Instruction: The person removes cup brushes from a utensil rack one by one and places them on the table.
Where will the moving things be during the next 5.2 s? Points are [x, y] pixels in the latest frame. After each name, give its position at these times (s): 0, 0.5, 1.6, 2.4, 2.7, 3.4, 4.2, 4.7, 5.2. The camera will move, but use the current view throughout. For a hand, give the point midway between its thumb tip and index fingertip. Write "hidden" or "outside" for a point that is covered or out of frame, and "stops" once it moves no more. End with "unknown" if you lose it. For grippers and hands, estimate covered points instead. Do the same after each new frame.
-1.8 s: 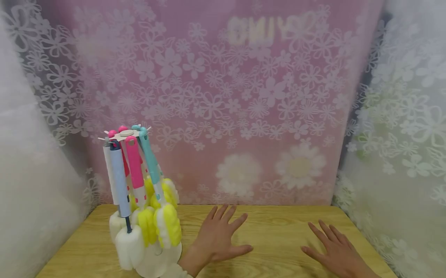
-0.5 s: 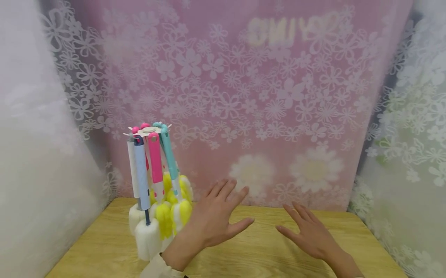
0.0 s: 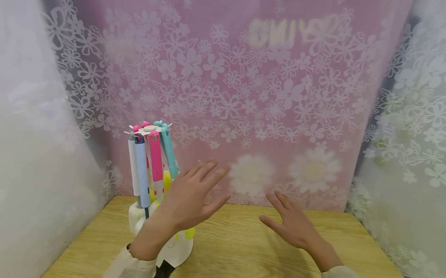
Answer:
teal-handled yellow sponge brush: [173, 171] [173, 171] [173, 171] [173, 171] [173, 171] [171, 179] [177, 175] [199, 183] [221, 192]
left hand: [233, 182] [200, 158] [166, 136] [161, 137] [162, 135] [161, 134] [161, 134] [159, 131] [158, 130]
right hand: [268, 204] [254, 203] unknown

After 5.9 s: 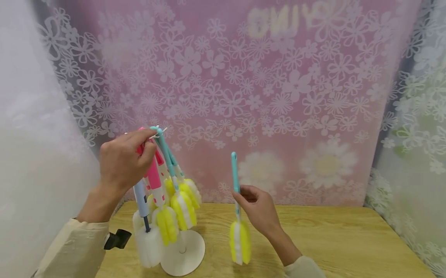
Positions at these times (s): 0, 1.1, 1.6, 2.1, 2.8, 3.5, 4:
teal-handled yellow sponge brush: [238, 208] [234, 232] [226, 245] [224, 253] stops
right hand: [238, 191] [234, 215] [229, 233] [230, 241] [234, 236] [233, 219] [204, 200]

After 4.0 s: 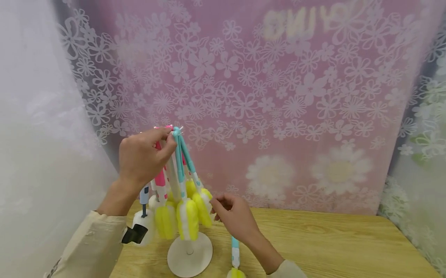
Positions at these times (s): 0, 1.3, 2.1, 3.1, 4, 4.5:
teal-handled yellow sponge brush: [183, 185] [207, 182] [262, 244] [253, 257] stops
left hand: [175, 135] [174, 135] [173, 137] [172, 137] [172, 138] [187, 138]
right hand: [215, 202] [207, 170] [261, 230] [252, 249] [257, 245] [267, 229]

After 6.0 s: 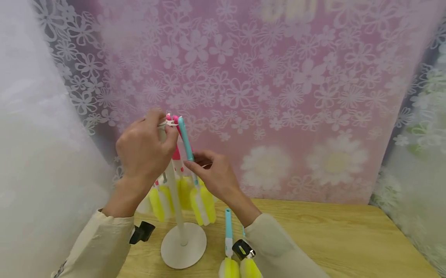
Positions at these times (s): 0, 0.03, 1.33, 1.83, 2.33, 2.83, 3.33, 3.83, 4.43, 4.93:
teal-handled yellow sponge brush: [193, 171] [194, 171] [281, 219] [278, 245] [274, 248] stops
white rotating utensil rack: [172, 187] [172, 187] [179, 188] stops
left hand: [172, 122] [171, 122] [174, 123] [172, 124] [173, 123] [173, 123] [174, 124] [171, 125] [182, 126] [180, 125]
right hand: [192, 160] [192, 160] [282, 194] [278, 225] [273, 232] [271, 234] [275, 232] [281, 228] [267, 204] [207, 175]

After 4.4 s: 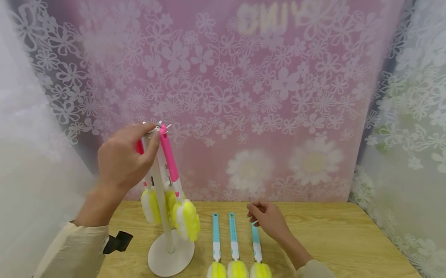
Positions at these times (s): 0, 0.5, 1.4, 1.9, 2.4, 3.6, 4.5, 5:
pink-handled yellow sponge brush: [176, 184] [176, 184] [177, 184] [202, 176] [262, 181] [281, 252] stops
left hand: [161, 131] [159, 130] [161, 129] [157, 128] [157, 128] [156, 128] [155, 128] [152, 129]
right hand: [251, 206] [189, 179] [175, 172] [201, 164] [265, 166] [281, 238] [285, 234] [281, 220]

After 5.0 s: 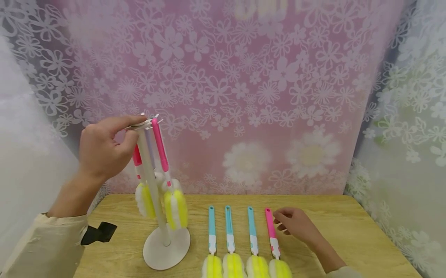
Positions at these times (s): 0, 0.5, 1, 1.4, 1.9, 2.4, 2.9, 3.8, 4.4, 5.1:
pink-handled yellow sponge brush: [167, 175] [167, 175] [167, 175] [167, 175] [167, 175] [154, 180] [155, 180] [256, 168] [307, 222] [299, 246]
right hand: [277, 214] [262, 209] [244, 207] [216, 197] [170, 174] [164, 170] [165, 172] [261, 158] [306, 200] [300, 234]

